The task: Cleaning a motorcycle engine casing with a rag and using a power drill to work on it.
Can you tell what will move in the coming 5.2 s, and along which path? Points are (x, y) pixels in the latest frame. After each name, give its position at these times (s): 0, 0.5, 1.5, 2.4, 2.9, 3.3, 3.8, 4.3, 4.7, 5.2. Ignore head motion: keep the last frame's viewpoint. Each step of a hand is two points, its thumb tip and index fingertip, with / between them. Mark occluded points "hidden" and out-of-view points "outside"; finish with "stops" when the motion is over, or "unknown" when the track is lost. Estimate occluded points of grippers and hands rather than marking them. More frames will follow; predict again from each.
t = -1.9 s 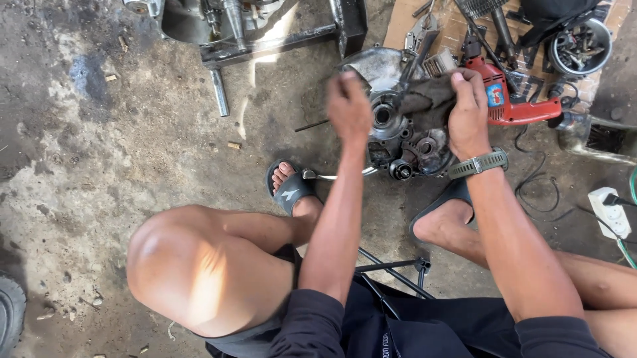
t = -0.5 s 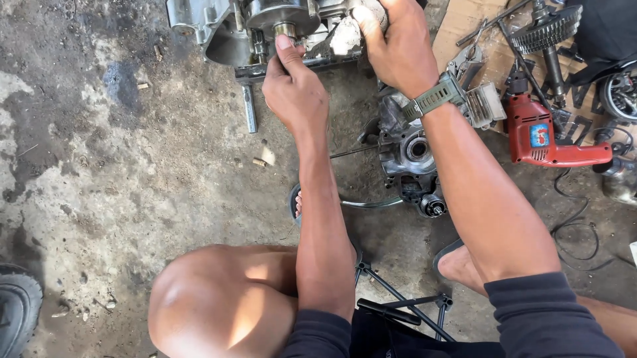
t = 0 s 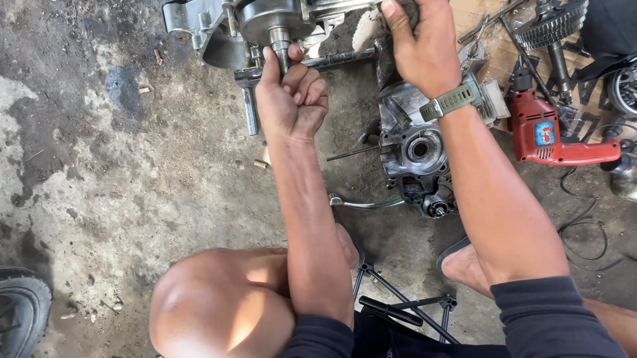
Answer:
dirty dark grey rag: (360, 30) (362, 32) (335, 22) (356, 106) (345, 96) (321, 72) (317, 85) (320, 78) (318, 89) (313, 102)
left hand: (268, 49)/(294, 51) (270, 40)/(302, 44) (275, 42)/(303, 46) (339, 91)/(337, 101) (304, 93)/(331, 106) (306, 95)/(311, 100) (297, 95)/(310, 102) (302, 94)/(316, 98) (295, 102)/(307, 101) (297, 109)/(313, 105)
right hand: (391, 1)/outside (387, 8)/outside (354, 32)/outside (381, 103)/(372, 86) (355, 54)/(360, 50) (345, 40)/(344, 44) (332, 39)/(339, 55) (345, 31)/(347, 40) (337, 54)/(339, 52) (326, 47)/(333, 57)

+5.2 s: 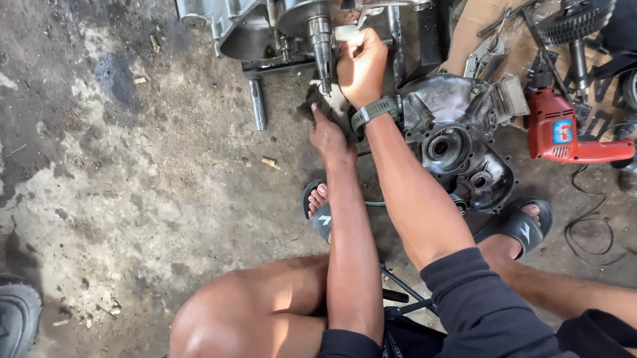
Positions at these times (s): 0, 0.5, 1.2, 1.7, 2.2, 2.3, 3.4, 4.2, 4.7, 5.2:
dirty dark grey rag: (328, 99) (275, 88) (263, 53) (262, 46) (273, 56) (270, 57) (256, 57) (261, 49) (253, 50) (287, 94)
left hand: (313, 107)/(328, 102) (260, 80)/(270, 83) (274, 52)/(283, 56) (271, 52)/(290, 65) (275, 46)/(290, 68) (270, 48)/(286, 68) (277, 57)/(288, 76) (272, 53)/(292, 59) (265, 51)/(288, 66) (279, 72)/(300, 79)
right hand: (345, 41)/(352, 52) (298, 93)/(302, 78) (286, 58)/(278, 40) (293, 72)/(275, 40) (285, 76)/(286, 51) (284, 78)/(271, 55) (267, 56)/(289, 43) (297, 39)/(282, 42) (298, 34)/(283, 37) (288, 80)/(285, 61)

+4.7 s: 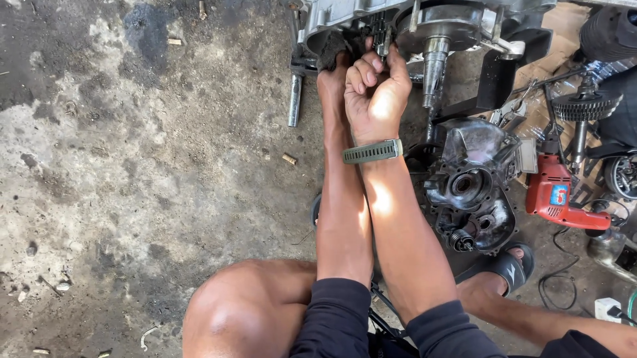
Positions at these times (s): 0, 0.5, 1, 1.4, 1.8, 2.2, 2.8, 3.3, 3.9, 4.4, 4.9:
dirty dark grey rag: (336, 48) (360, 98) (364, 151) (358, 124) (359, 131) (353, 117) (346, 104) (327, 85) (330, 71) (333, 67) (337, 67)
left hand: (344, 51)/(360, 72) (356, 75)/(365, 88) (331, 24)/(363, 40) (353, 75)/(347, 64) (373, 69)/(366, 65) (368, 73)/(369, 85) (366, 86)/(369, 104) (342, 50)/(346, 66) (329, 29)/(337, 44) (361, 34)/(369, 53) (373, 37)/(380, 57)
right hand: (391, 46)/(374, 45) (380, 86)/(378, 67) (393, 123)/(382, 122) (376, 99)/(380, 91) (384, 82)/(401, 103) (373, 68)/(411, 63) (374, 63)/(379, 80) (369, 37)/(382, 42) (376, 27)/(382, 56) (374, 33)/(373, 60) (377, 35)/(377, 62)

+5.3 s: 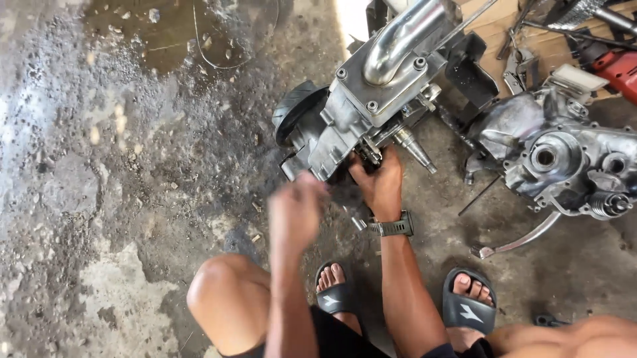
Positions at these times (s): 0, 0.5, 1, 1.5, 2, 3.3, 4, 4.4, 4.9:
dirty dark grey rag: (345, 189) (349, 189) (348, 185) (349, 186) (353, 189) (351, 195) (353, 199) (355, 197) (411, 187)
left hand: (304, 176)/(329, 195) (339, 67)/(340, 69) (344, 46)/(355, 41) (349, 46)/(380, 77) (345, 54)/(375, 69) (346, 53)/(347, 50) (342, 31)/(348, 30) (345, 34)/(346, 35) (360, 55)/(375, 47)
right hand: (351, 151)/(369, 146) (357, 155)/(368, 153) (354, 157)/(369, 153) (353, 159)/(372, 145) (357, 161)/(379, 141) (353, 162)/(372, 147) (355, 163)/(373, 147) (357, 163)/(375, 145) (441, 179)/(438, 176)

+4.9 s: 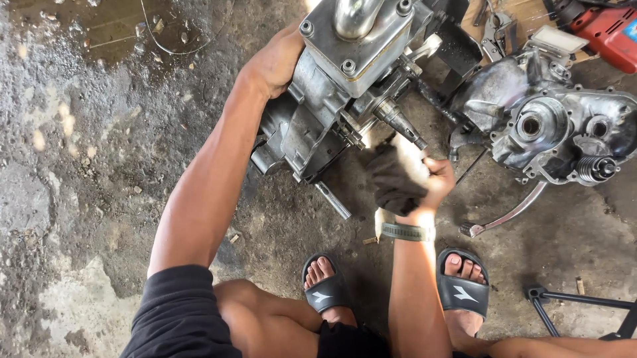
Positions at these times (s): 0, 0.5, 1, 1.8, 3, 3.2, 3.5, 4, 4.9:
dirty dark grey rag: (398, 175) (397, 130) (391, 135) (459, 161) (383, 164) (385, 131) (391, 121) (488, 169) (325, 133)
left hand: (332, 25)/(348, 18) (316, 17)/(337, 14) (320, 9)/(363, 28) (313, 5)/(366, 26) (318, 4)/(368, 30) (319, 3)/(369, 25) (319, 6)/(370, 20) (307, 26)/(357, 15) outside/(371, 31)
right hand: (429, 163)/(427, 161) (377, 137)/(401, 104) (377, 125)/(398, 107) (502, 170)/(484, 114) (398, 150)/(413, 135) (395, 111)/(397, 88) (383, 106)/(388, 90) (551, 162)/(543, 150) (323, 167)/(322, 155)

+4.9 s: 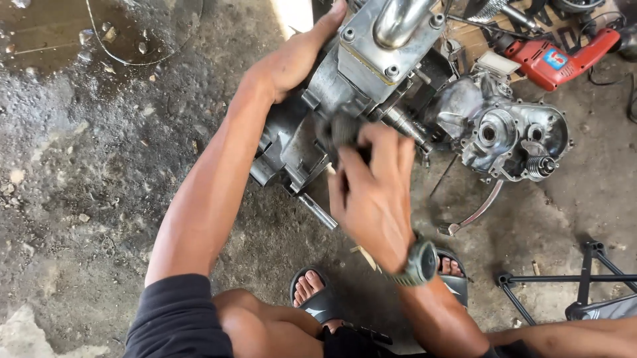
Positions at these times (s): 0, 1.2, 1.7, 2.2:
dirty dark grey rag: (343, 134) (404, 125) (454, 146) (384, 172)
left hand: (339, 2)/(374, 40) (341, 8)/(365, 49) (335, 22)/(366, 31) (290, 66)/(304, 72)
right hand: (341, 168)/(340, 156) (391, 141)/(431, 110) (478, 129)/(473, 133) (402, 166)/(403, 171)

